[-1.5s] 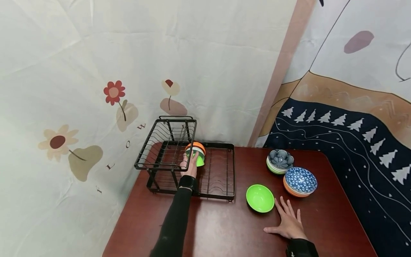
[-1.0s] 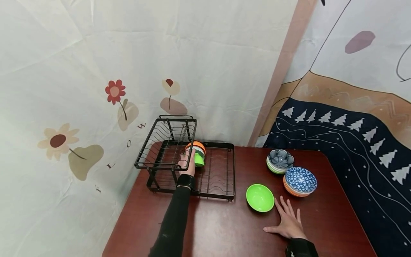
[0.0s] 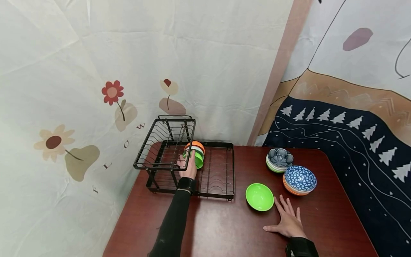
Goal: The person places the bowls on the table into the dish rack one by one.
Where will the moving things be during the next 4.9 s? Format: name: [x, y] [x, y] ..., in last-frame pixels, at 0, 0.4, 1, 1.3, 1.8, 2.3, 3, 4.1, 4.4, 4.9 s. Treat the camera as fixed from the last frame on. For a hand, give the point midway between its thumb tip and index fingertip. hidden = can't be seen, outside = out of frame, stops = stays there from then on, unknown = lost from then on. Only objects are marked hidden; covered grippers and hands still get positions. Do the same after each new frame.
green bowl: [259, 197] [259, 197] [259, 197] [259, 197] [259, 197] [259, 197] [259, 197] [263, 192] [267, 188] [271, 187]
left hand: [193, 157] [194, 157] [207, 168] [206, 186] [197, 203] [196, 209] stops

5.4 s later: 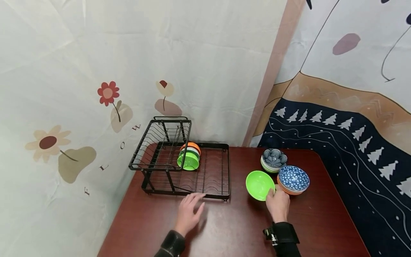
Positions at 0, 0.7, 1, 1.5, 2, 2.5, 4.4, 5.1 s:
green bowl: [260, 186] [237, 188] [233, 190] [232, 190] [227, 187] [222, 186] [192, 166] [192, 167]
left hand: [205, 200] [227, 186] [229, 191] [227, 192] [221, 187] [215, 182] [183, 159] [188, 164]
right hand: [275, 189] [251, 187] [247, 187] [245, 188] [256, 198] [267, 214] stops

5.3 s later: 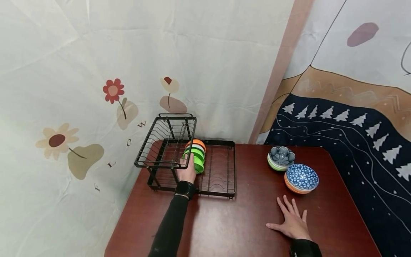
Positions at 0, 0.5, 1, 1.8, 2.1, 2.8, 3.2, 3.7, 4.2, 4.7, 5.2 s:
blue patterned bowl: [302, 177] [302, 177] [302, 177] [302, 177] [302, 177] [302, 177] [302, 177] [300, 177] [277, 181] [271, 183] [271, 182]
white bowl: hidden hidden hidden hidden hidden hidden hidden [295, 190] [273, 197] [273, 195] [273, 193]
orange bowl: [298, 191] [298, 191] [298, 191] [298, 191] [298, 191] [298, 191] [298, 191] [295, 191] [272, 195] [269, 196] [269, 196]
left hand: [194, 163] [198, 161] [211, 181] [199, 206] [199, 209] stops
right hand: [274, 213] [274, 213] [274, 214] [274, 214] [274, 214] [275, 209] [313, 179] [317, 182] [294, 182] [286, 181] [287, 177]

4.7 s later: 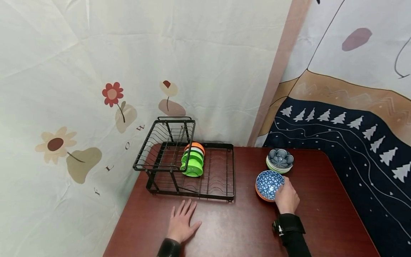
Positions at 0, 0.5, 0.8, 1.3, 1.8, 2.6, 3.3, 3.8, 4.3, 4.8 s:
blue patterned bowl: [270, 185] [270, 184] [273, 183] [280, 179] [281, 180] [254, 181] [249, 181] [243, 182] [234, 179] [212, 174]
left hand: [199, 214] [199, 214] [199, 214] [199, 214] [199, 214] [199, 214] [229, 190] [237, 180] [227, 175] [206, 170]
right hand: [285, 183] [286, 179] [290, 178] [298, 175] [299, 177] [269, 175] [263, 174] [255, 174] [255, 172] [285, 193]

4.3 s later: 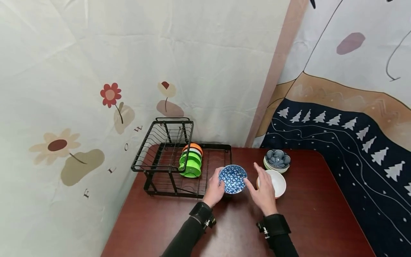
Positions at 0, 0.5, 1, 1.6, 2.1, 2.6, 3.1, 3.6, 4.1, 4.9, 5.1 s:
blue patterned bowl: [232, 179] [210, 175] [197, 173] [194, 173] [194, 174] [195, 175] [196, 175] [191, 176] stops
left hand: [225, 176] [205, 170] [194, 172] [190, 170] [188, 171] [190, 170] [190, 171] [196, 173] [203, 188] [207, 221] [207, 221]
right hand: [253, 173] [282, 193] [281, 205] [279, 208] unknown

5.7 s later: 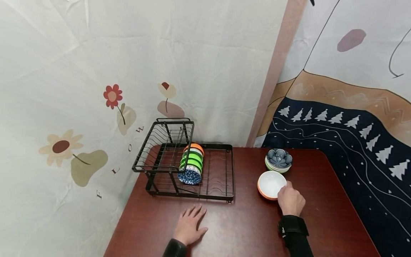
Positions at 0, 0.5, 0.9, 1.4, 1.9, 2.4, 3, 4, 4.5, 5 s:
white bowl: [272, 184] [278, 178] [273, 178] [242, 181] [234, 183] [231, 185] [220, 181] [196, 180] stops
left hand: [208, 221] [208, 221] [208, 218] [209, 214] [220, 189] [225, 184] [213, 178] [194, 176] stops
right hand: [290, 187] [296, 182] [289, 181] [257, 181] [248, 181] [244, 182] [260, 179] [286, 206] unknown

